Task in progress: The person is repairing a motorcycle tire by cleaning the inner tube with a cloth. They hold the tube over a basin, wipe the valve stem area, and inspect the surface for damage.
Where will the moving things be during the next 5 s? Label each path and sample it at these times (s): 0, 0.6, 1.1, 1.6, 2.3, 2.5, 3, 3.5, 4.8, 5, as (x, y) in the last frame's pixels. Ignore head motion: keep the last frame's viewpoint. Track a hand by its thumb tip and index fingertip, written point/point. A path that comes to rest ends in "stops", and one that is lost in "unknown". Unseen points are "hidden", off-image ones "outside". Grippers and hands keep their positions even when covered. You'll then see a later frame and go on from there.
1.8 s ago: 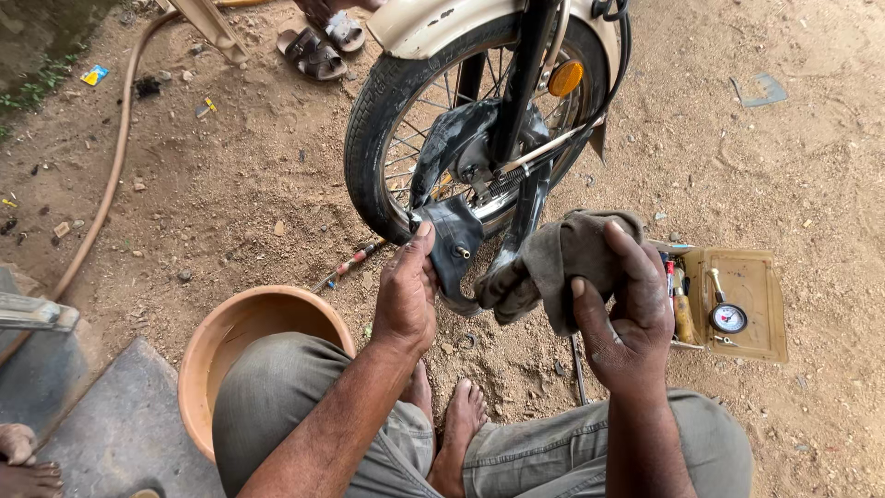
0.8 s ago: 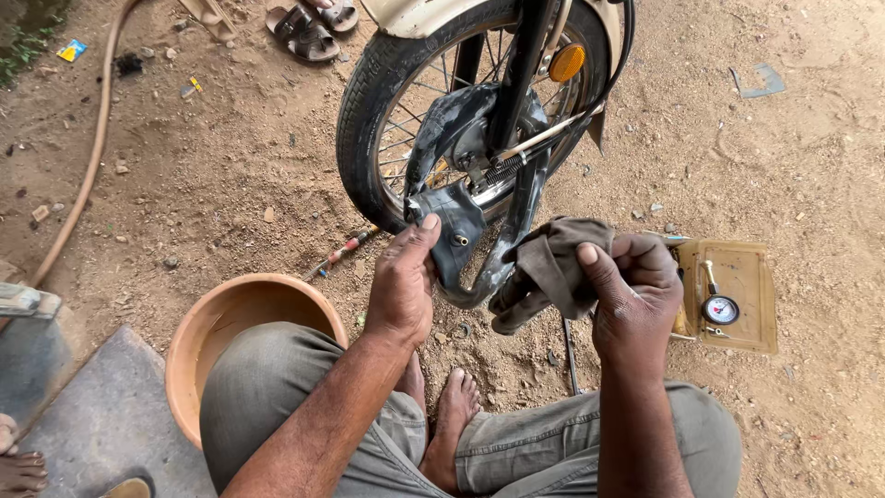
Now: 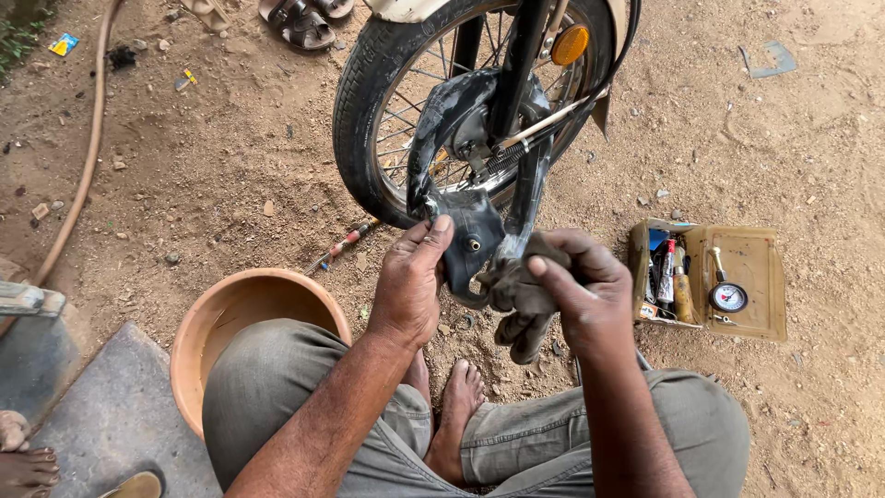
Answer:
grey-brown cloth rag: (526, 295) (493, 267) (474, 269) (491, 269) (553, 273) (553, 279) (552, 284) (562, 278) (542, 270) (538, 269)
left hand: (441, 220)/(458, 219) (452, 229)/(472, 222) (455, 220)/(473, 224) (454, 223)/(472, 237) (449, 229)/(461, 231) (447, 231)/(455, 236) (441, 230)/(453, 230) (448, 230)/(462, 232) (450, 226)/(458, 227) (446, 228)/(456, 224)
right hand: (540, 263)/(545, 244) (490, 264)/(490, 233) (465, 283)/(468, 246) (497, 280)/(485, 257) (563, 259)/(606, 217) (570, 259)/(593, 219) (570, 271)/(597, 238) (577, 268)/(606, 235) (553, 255)/(567, 216) (549, 258)/(558, 218)

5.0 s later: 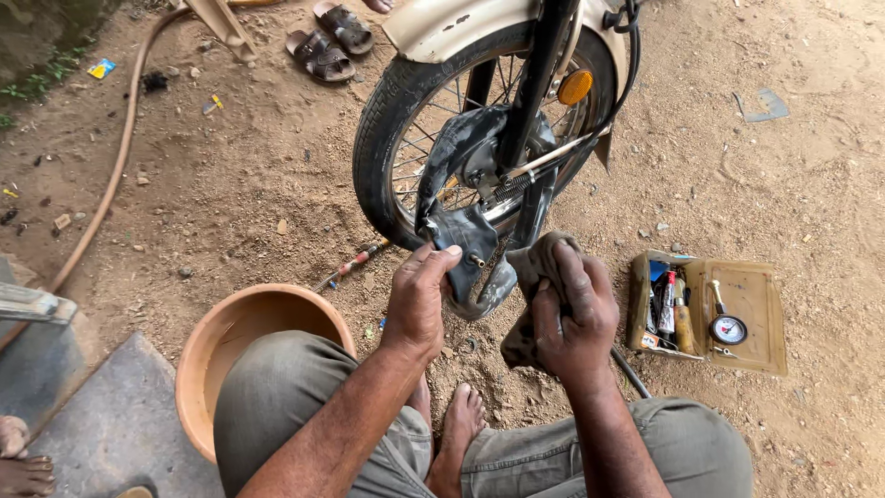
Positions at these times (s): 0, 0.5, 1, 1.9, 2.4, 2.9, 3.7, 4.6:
black rubber inner tube: (463, 235) (469, 243) (457, 229) (498, 238) (770, 7) (638, 39) (594, 137) (594, 137)
grey-brown cloth rag: (539, 293) (501, 313) (478, 308) (519, 344) (764, 260) (708, 56) (512, 278) (522, 301)
left hand: (453, 252)/(463, 249) (456, 255)/(476, 249) (435, 237)/(450, 234) (440, 216)/(468, 212) (606, 26)/(624, 21) outside (495, 217)/(545, 230) (496, 240)/(540, 258)
right hand: (550, 284)/(560, 246) (505, 303)/(489, 255) (474, 325)/(468, 273) (499, 310)/(506, 300) (762, 119)/(783, 140) outside (537, 258)/(546, 209) (527, 284)/(530, 266)

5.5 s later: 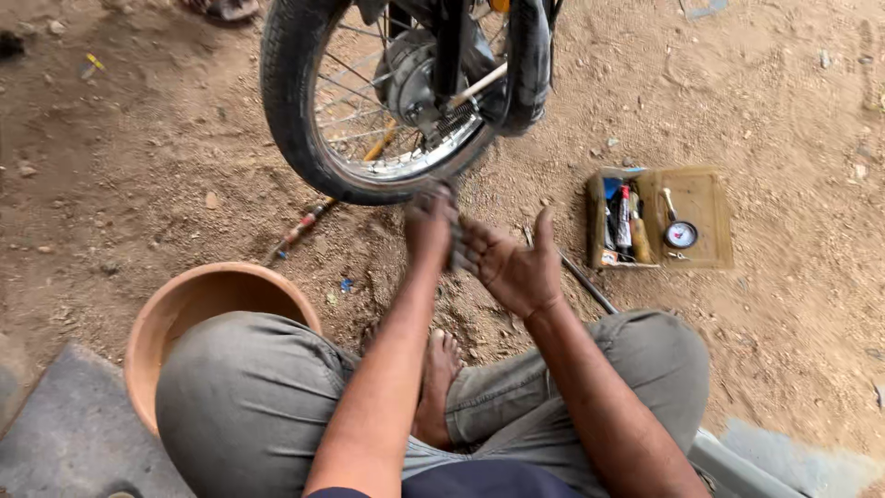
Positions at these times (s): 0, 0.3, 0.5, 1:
grey-brown cloth rag: (442, 225) (449, 212) (534, 226) (488, 224)
left hand: (439, 189)/(447, 200) (453, 184)/(465, 190) (545, 212)/(525, 198) (496, 208)/(488, 199)
right hand: (555, 205)/(461, 213) (521, 195)/(486, 190) (536, 204)/(501, 190) (488, 225)/(490, 209)

